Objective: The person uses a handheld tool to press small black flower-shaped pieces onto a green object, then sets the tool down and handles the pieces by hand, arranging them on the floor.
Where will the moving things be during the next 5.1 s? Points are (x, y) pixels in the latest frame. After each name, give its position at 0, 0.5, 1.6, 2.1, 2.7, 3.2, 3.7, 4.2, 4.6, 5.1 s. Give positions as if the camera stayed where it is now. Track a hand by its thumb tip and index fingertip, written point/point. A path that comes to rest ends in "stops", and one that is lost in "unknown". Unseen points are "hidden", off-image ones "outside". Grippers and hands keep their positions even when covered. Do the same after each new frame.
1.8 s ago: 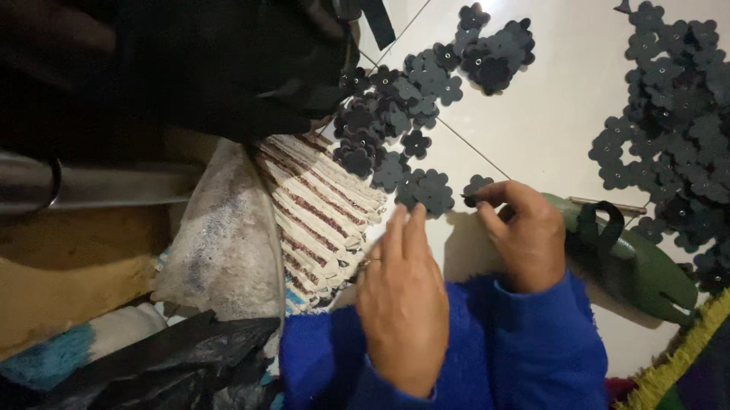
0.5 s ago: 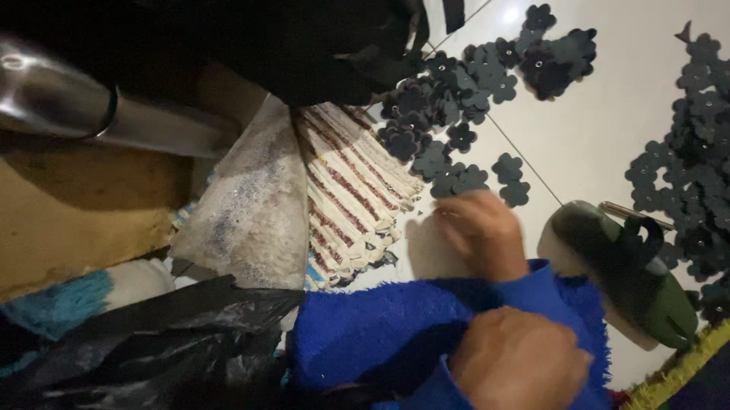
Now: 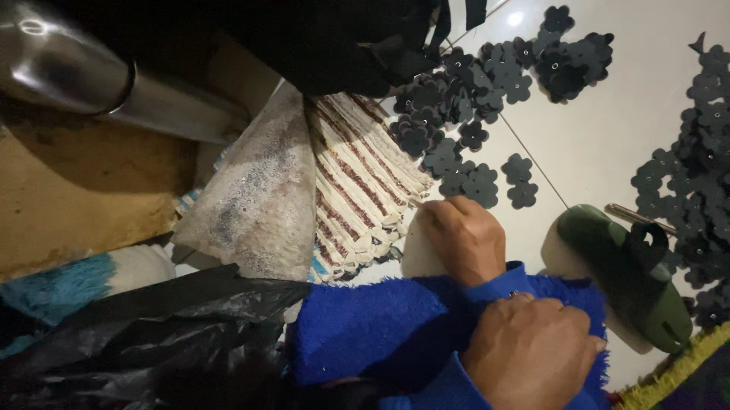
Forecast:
black flower-shaped piece: hidden hidden (483, 197) (487, 208) (491, 208) (495, 219) (489, 209) (488, 211) (484, 211) (492, 211)
left hand: (599, 354)/(566, 345) (600, 349)/(569, 336) (562, 273)/(540, 262) (488, 220)/(487, 204) (490, 216)/(487, 204) (484, 225)/(488, 203) (482, 227)/(480, 195) (483, 229)/(481, 193) (479, 228)/(476, 190) (478, 219)/(468, 179)
right hand: (429, 214)/(429, 207) (435, 218)/(435, 206) (478, 202)/(486, 186) (497, 223)/(504, 209) (492, 220)/(502, 210) (522, 219)/(536, 210) (488, 225)/(502, 214) (486, 227)/(500, 213) (482, 228)/(493, 213) (520, 228)/(522, 196)

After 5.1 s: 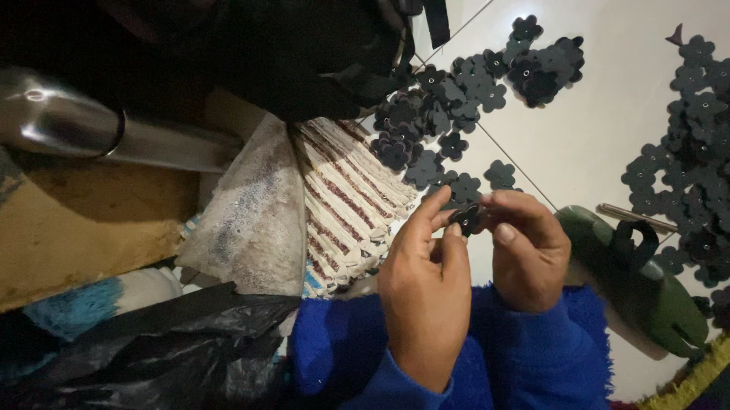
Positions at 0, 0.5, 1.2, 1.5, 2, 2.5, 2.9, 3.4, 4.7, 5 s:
black flower-shaped piece: (468, 218) (455, 218) (499, 211) (534, 177) (537, 174) (532, 189) stops
black flower-shaped piece: (500, 174) (500, 174) (500, 174) (500, 174) (500, 174) (498, 188) (478, 164) stops
left hand: (454, 226)/(442, 188) (453, 230)/(449, 206) (459, 252)/(447, 213) (484, 269)/(460, 233) (492, 275)/(467, 244) (489, 269)/(464, 237) (482, 291)/(464, 300) (499, 285)/(475, 291) (534, 301)/(505, 302) (535, 301)/(504, 299)
right hand: (503, 232)/(501, 201) (459, 230)/(460, 212) (505, 219)/(508, 210) (532, 183)/(538, 175) (509, 202)/(506, 172) (510, 210)/(510, 186) (476, 206)/(476, 187) (467, 195)/(465, 182) (483, 198)/(494, 182) (464, 203)/(477, 180)

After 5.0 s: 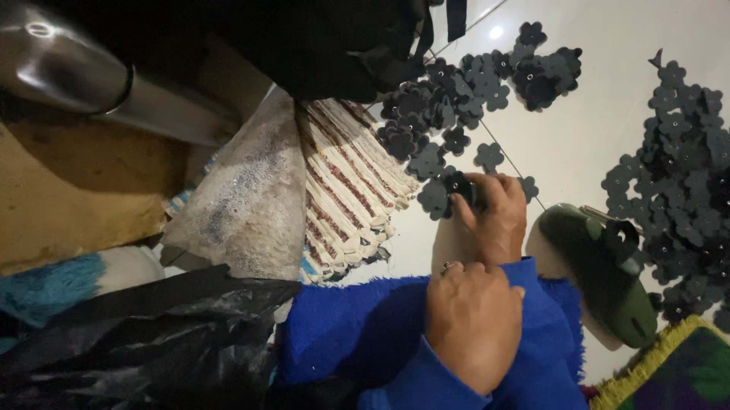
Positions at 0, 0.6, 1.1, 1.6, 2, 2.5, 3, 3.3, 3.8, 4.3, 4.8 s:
black flower-shaped piece: (456, 183) (456, 183) (456, 183) (456, 183) (456, 183) (456, 183) (456, 183) (456, 183) (475, 209) (473, 218) (482, 210)
black flower-shaped piece: hidden (482, 217) (476, 216) (479, 220) (505, 226) hidden hidden hidden hidden hidden hidden
left hand: (523, 292)/(492, 291) (518, 300)/(490, 303) (521, 298)/(495, 302) (518, 298)/(489, 302) (516, 300)/(486, 303) (516, 299)/(487, 304) (511, 300)/(485, 302) (510, 293)/(488, 297) (492, 278)/(470, 283) (474, 240)/(465, 190) (466, 219)/(456, 210)
right hand: (455, 198)/(470, 177) (496, 231)/(499, 219) (485, 221)/(487, 218) (477, 228)/(494, 212) (493, 231)/(524, 219) (483, 208)/(490, 202) (475, 185)/(480, 181) (478, 185)/(486, 185) (463, 199)/(468, 195) (475, 213)/(475, 206) (505, 205)/(505, 193)

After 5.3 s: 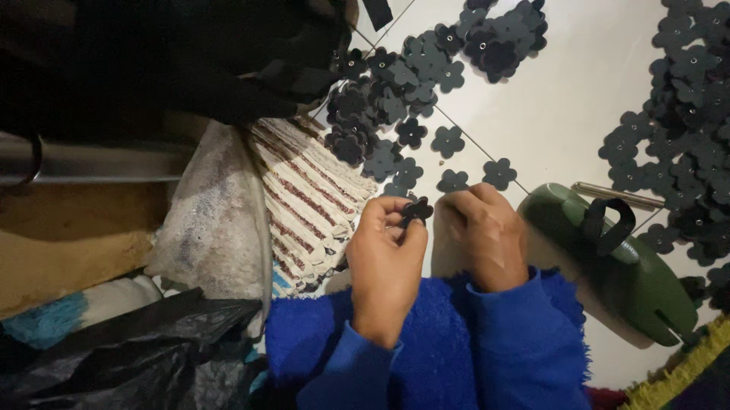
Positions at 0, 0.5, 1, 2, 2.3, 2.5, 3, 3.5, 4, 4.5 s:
black flower-shaped piece: (417, 211) (423, 214) (425, 215) (429, 239) (428, 238) (444, 217) (482, 168) (479, 153) (424, 196) (427, 198)
left hand: (420, 219)/(410, 209) (419, 218)/(419, 199) (416, 221)/(418, 200) (418, 248)/(413, 221) (418, 243)/(416, 223) (417, 237)/(411, 210) (461, 269)/(436, 215) (478, 276)/(447, 228) (431, 212)/(428, 195) (424, 214)/(430, 198)
right hand: (448, 213)/(448, 203) (435, 223)/(435, 208) (435, 227)/(434, 214) (426, 253)/(418, 222) (433, 230)/(426, 219) (429, 232)/(426, 253) (478, 167)/(491, 153) (479, 152)/(489, 139) (440, 226)/(456, 178) (441, 214)/(468, 162)

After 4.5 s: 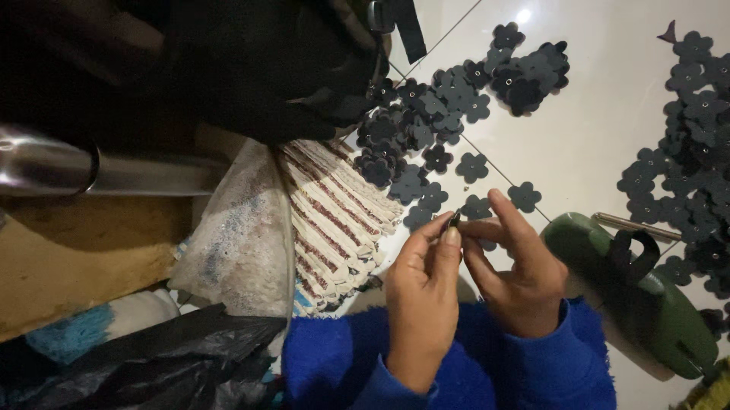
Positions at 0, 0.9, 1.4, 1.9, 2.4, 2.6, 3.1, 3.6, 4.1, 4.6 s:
black flower-shaped piece: (452, 222) (455, 227) (454, 229) (461, 239) (462, 237) (452, 236) (433, 247) (465, 239) (462, 245) (491, 198)
left hand: (450, 237)/(454, 221) (449, 244)/(450, 219) (447, 243)/(450, 220) (452, 248)/(452, 226) (450, 250)/(453, 225) (447, 245)/(440, 218) (445, 255)/(440, 225) (455, 239)/(456, 234) (451, 245)/(450, 235) (468, 272)/(435, 227)
right hand: (466, 238)/(498, 189) (464, 246)/(506, 179) (464, 243)/(505, 177) (465, 248)/(476, 205) (466, 246)/(479, 200) (483, 249)/(477, 216) (457, 266)/(451, 246) (466, 250)/(467, 236) (468, 260)/(467, 249) (502, 205)/(505, 196)

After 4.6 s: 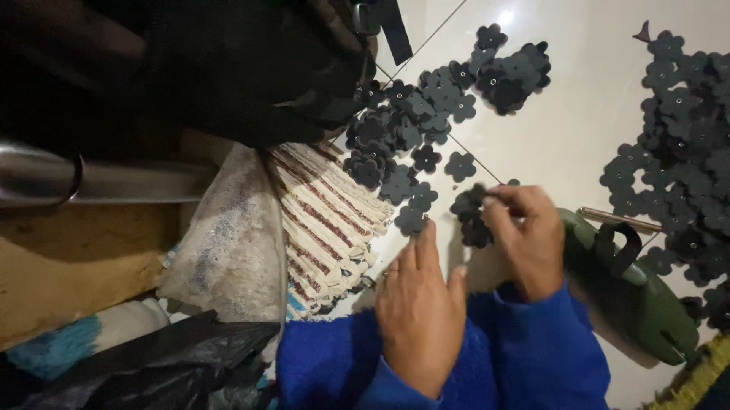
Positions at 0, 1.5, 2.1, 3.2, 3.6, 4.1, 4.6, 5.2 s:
black flower-shaped piece: (479, 196) (483, 182) stops
black flower-shaped piece: (411, 221) (416, 221) (405, 219) (408, 225) (412, 220) (416, 219) (447, 238) (448, 239)
left hand: (460, 270)/(426, 226) (496, 324)/(479, 322) (475, 330)/(468, 333) (484, 327)/(467, 320) (491, 330)/(470, 324) (487, 326)/(468, 320) (496, 331)/(473, 324) (485, 324)/(472, 321)
right hand: (490, 202)/(493, 194) (418, 234)/(416, 215) (410, 224)/(409, 218) (410, 235)/(407, 217) (418, 235)/(417, 205) (412, 224)/(414, 208) (451, 251)/(454, 230) (438, 237)/(436, 219)

